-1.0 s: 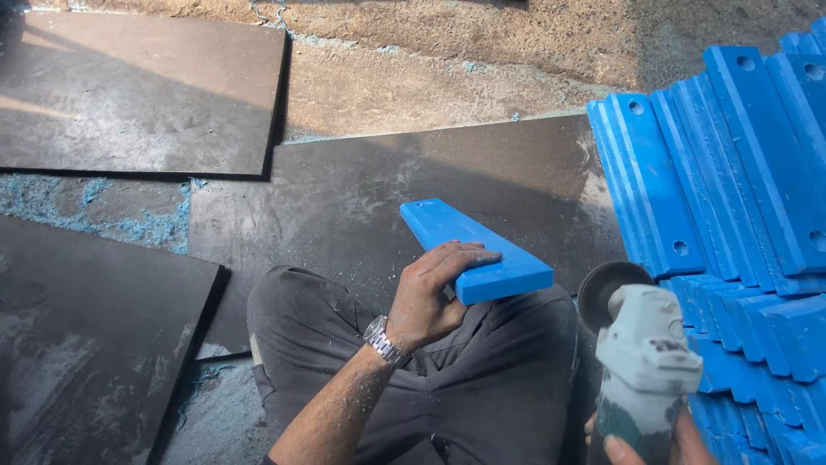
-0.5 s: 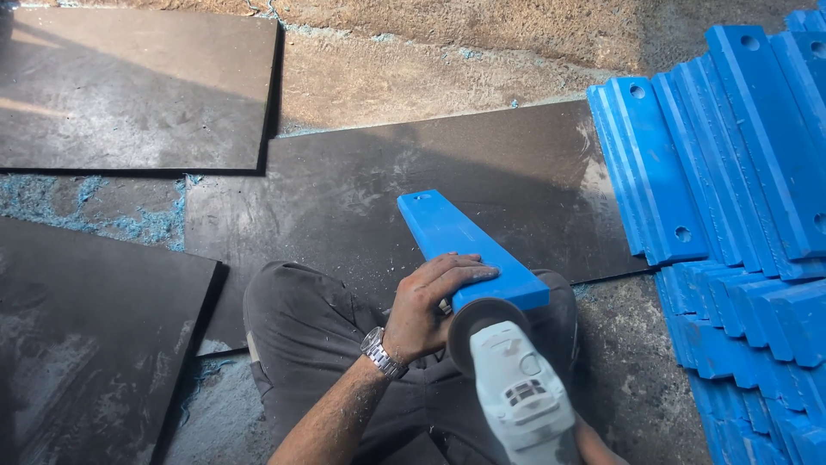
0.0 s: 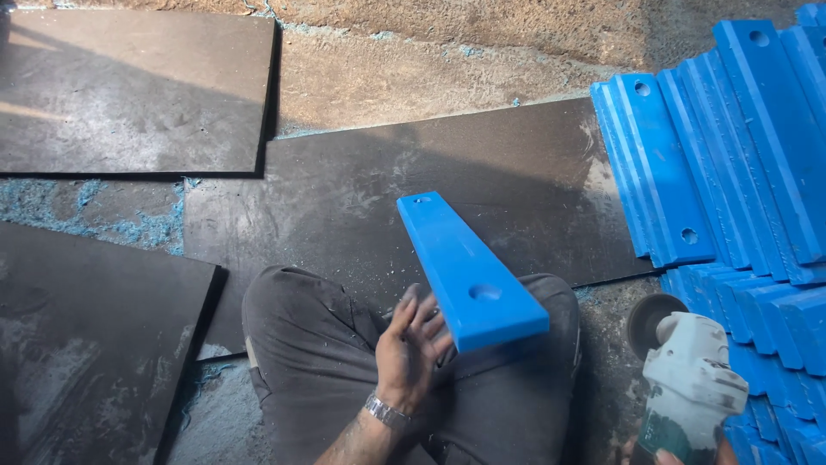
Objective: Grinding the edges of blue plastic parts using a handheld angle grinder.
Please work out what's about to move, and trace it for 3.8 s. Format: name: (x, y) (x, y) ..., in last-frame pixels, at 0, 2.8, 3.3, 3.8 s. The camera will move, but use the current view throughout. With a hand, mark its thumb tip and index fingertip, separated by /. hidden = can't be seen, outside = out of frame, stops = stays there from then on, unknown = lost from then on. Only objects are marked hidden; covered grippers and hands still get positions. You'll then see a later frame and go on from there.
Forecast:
handheld angle grinder: (684, 387) hidden hidden (576, 353)
blue plastic plate with two holes: (462, 265) (416, 234) (400, 229) (407, 237)
left hand: (423, 307)/(417, 283) (400, 273)/(382, 244) (386, 263)/(365, 239) (397, 280)/(378, 247)

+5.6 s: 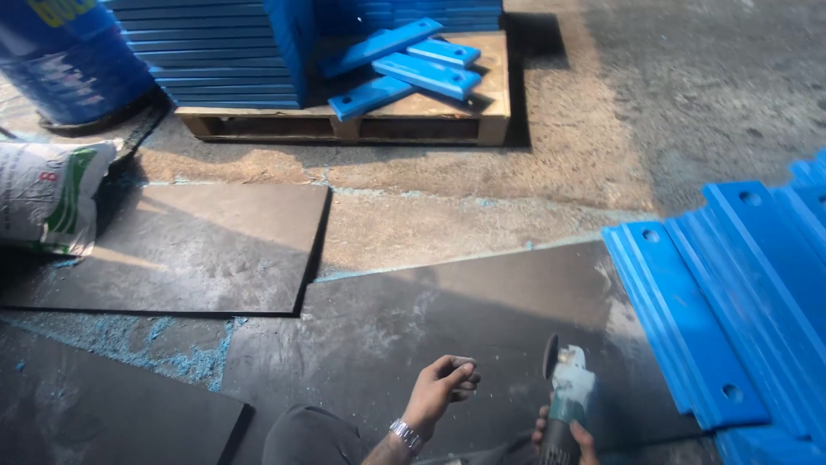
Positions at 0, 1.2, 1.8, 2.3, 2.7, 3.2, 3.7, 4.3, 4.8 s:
handheld angle grinder: (567, 398) hidden hidden outside outside (595, 445) (591, 419) (517, 413) (579, 416)
blue plastic plate with two holes: hidden outside outside outside (448, 410) (438, 380) (447, 380) stops
left hand: (466, 362)/(471, 362) outside outside outside outside/(408, 415) (353, 412)/(370, 387) (377, 397)/(385, 375) stops

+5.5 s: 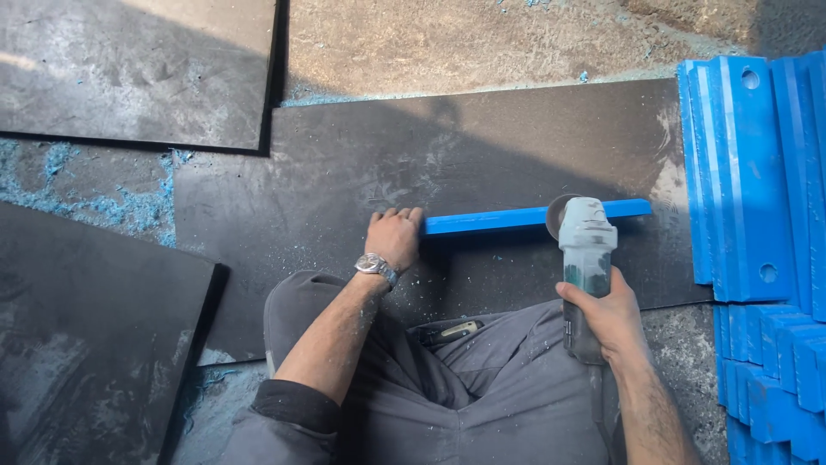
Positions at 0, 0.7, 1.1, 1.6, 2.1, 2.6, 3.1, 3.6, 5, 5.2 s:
handheld angle grinder: (587, 258) (539, 260) (465, 259) (451, 263) (459, 262) (541, 267) (534, 267) (676, 268) (729, 450) outside
blue plastic plate with two holes: (516, 218) (534, 219) (536, 220) (538, 220) (535, 216) (531, 218) (532, 217) (523, 221) (553, 355) (525, 356)
left hand: (412, 239)/(420, 219) (401, 243)/(410, 215) (405, 242)/(410, 214) (406, 242)/(412, 215) (408, 243)/(413, 215) (409, 241)/(414, 217) (427, 236)/(433, 220) (433, 237)/(437, 219) (559, 404)/(593, 376) (517, 403)/(557, 379)
right hand: (560, 286)/(579, 268) (514, 293)/(541, 269) (453, 300)/(477, 261) (443, 307)/(465, 265) (447, 300)/(464, 264) (524, 293)/(541, 275) (523, 297)/(540, 266) (655, 282)/(656, 276) outside outside

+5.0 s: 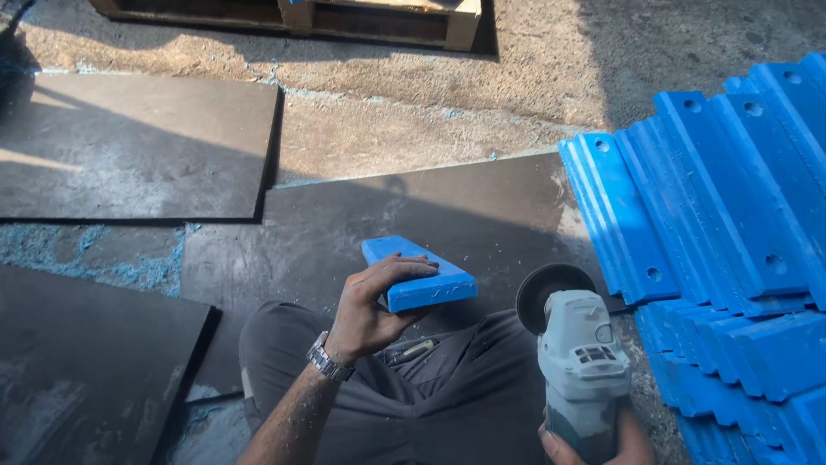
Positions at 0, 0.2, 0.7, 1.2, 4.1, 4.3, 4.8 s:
handheld angle grinder: (582, 371) (560, 381) (534, 381) (476, 398) hidden (642, 402) (624, 350)
blue plastic plate with two holes: (413, 267) (405, 284) (399, 286) (392, 283) (418, 293) (430, 283) (480, 170)
left hand: (429, 310)/(431, 270) (411, 328)/(422, 289) (420, 337)/(421, 294) (426, 334)/(421, 292) (457, 352)/(453, 309) (468, 331)/(462, 287) (447, 207)/(438, 188)
right hand: outside/(571, 418) (533, 449)/(564, 381) (499, 443)/(544, 373) outside/(497, 382) unknown

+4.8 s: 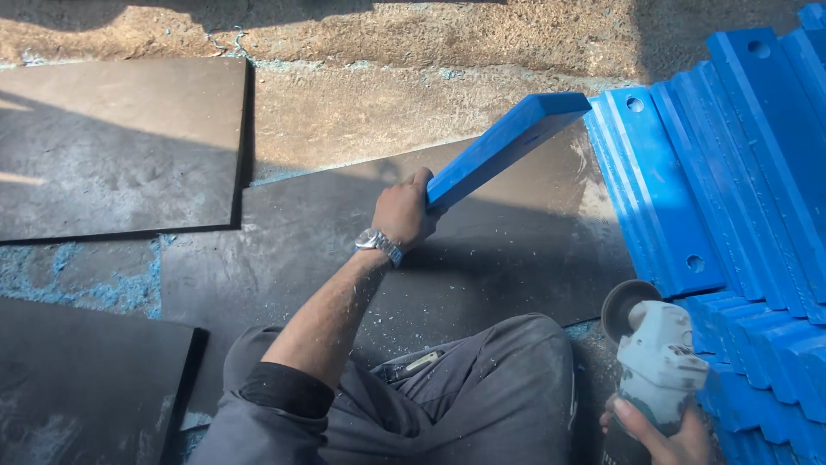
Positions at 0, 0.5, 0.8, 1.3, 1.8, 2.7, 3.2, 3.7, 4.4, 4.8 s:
handheld angle grinder: (656, 371) (605, 305) (571, 277) (558, 252) (480, 262) (554, 258) (510, 261) (463, 273) (456, 277) (477, 268)
blue plastic plate with two holes: (480, 161) (403, 254) (399, 258) (401, 257) (396, 259) (404, 259) stops
left hand: (441, 210)/(429, 187) (408, 266)/(415, 237) (392, 270)/(392, 250) (386, 269)/(384, 256) (384, 270)/(380, 255) (389, 269)/(385, 258) (390, 269)/(386, 259) (318, 286)/(326, 269) (321, 290)/(330, 262) (321, 291)/(327, 271)
right hand: (624, 409)/(636, 374) (580, 323)/(599, 306) (550, 300)/(569, 284) (538, 277)/(561, 261) (478, 291)/(504, 271) (530, 278)/(552, 266) (495, 288)/(521, 271) (448, 300)/(475, 279) (437, 304)/(465, 286) (456, 289)/(481, 277)

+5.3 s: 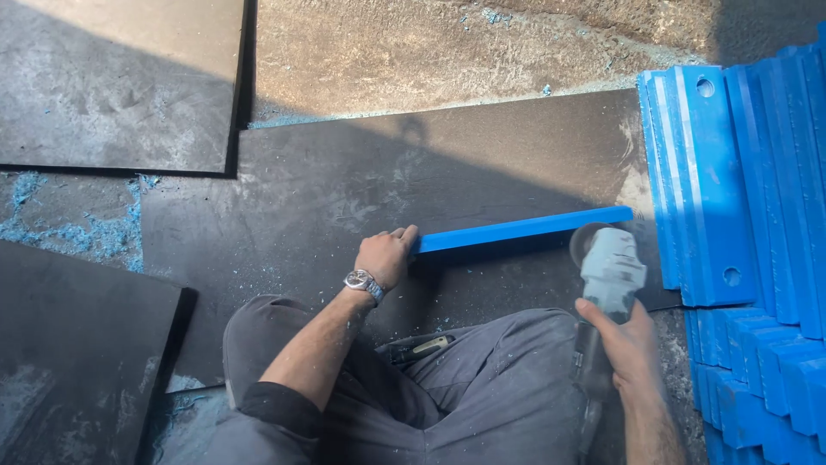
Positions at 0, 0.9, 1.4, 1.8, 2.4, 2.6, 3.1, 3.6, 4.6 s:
handheld angle grinder: (608, 288) (512, 275) (443, 289) (442, 289) (469, 285) (548, 273) (545, 282) (459, 289) (650, 311)
blue plastic plate with two holes: (503, 231) (516, 232) (523, 232) (523, 231) (529, 229) (528, 231) (529, 224) (461, 233) (453, 235)
left hand: (400, 259)/(407, 235) (400, 268)/(409, 242) (405, 266)/(411, 241) (406, 266)/(412, 239) (406, 266)/(415, 239) (411, 261)/(416, 239) (425, 258)/(444, 225) (363, 274)/(368, 248) (347, 270)/(347, 249)
right hand: (580, 304)/(595, 292) (485, 302)/(517, 285) (430, 321)/(459, 291) (429, 323)/(456, 295) (455, 315)/(479, 289) (526, 293)/(544, 282) (525, 304)/(537, 289) (448, 321)/(469, 290) (636, 325)/(633, 313)

